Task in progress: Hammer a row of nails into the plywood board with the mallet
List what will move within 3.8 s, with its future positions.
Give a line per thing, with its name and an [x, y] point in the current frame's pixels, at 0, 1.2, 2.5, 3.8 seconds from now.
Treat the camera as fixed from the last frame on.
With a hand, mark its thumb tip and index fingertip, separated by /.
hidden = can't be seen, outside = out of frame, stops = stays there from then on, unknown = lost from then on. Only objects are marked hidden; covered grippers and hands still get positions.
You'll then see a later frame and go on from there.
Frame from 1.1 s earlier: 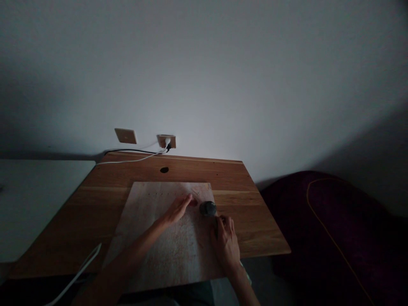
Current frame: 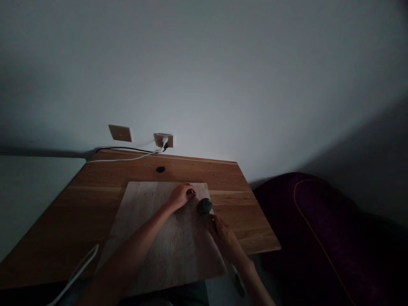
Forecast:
rubber mallet: [211, 221] [205, 210] [205, 207] [210, 211]
left hand: [195, 194]/[196, 194] [197, 200]/[197, 185] unknown
right hand: [210, 225]/[208, 220] [197, 204]/[198, 204] [199, 201]/[200, 203] [203, 202]/[206, 209]

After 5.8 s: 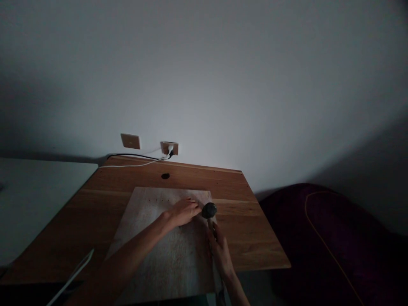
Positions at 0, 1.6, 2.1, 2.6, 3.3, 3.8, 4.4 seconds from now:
rubber mallet: hidden [212, 232] [211, 233] [208, 221] [207, 216] [202, 216] [202, 214]
left hand: [192, 214]/[198, 217] [191, 200]/[189, 201] [191, 200]/[189, 202] [191, 205]/[193, 191] [190, 202]/[190, 203] unknown

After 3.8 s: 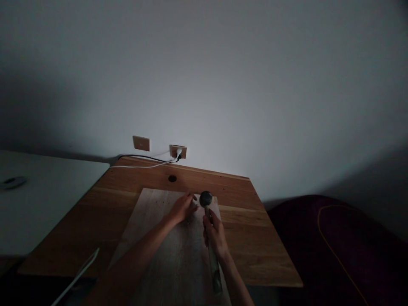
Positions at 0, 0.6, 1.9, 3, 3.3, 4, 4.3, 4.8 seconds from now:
rubber mallet: [209, 222] [209, 220] [211, 224] [212, 236] [213, 240] stops
small metal nail: hidden hidden hidden hidden hidden [195, 208] [188, 195] [188, 201]

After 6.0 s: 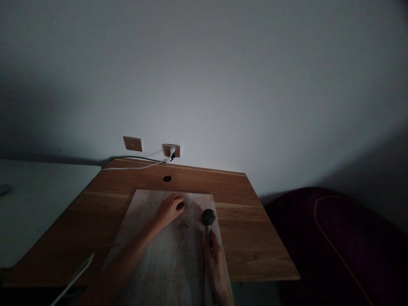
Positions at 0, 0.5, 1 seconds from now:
rubber mallet: [208, 240] [207, 240] [199, 226]
left hand: [183, 206]/[183, 206] [183, 204]/[185, 206] [187, 211]/[186, 192]
right hand: [205, 236]/[206, 227] [204, 236]/[202, 228] [191, 218]/[193, 221]

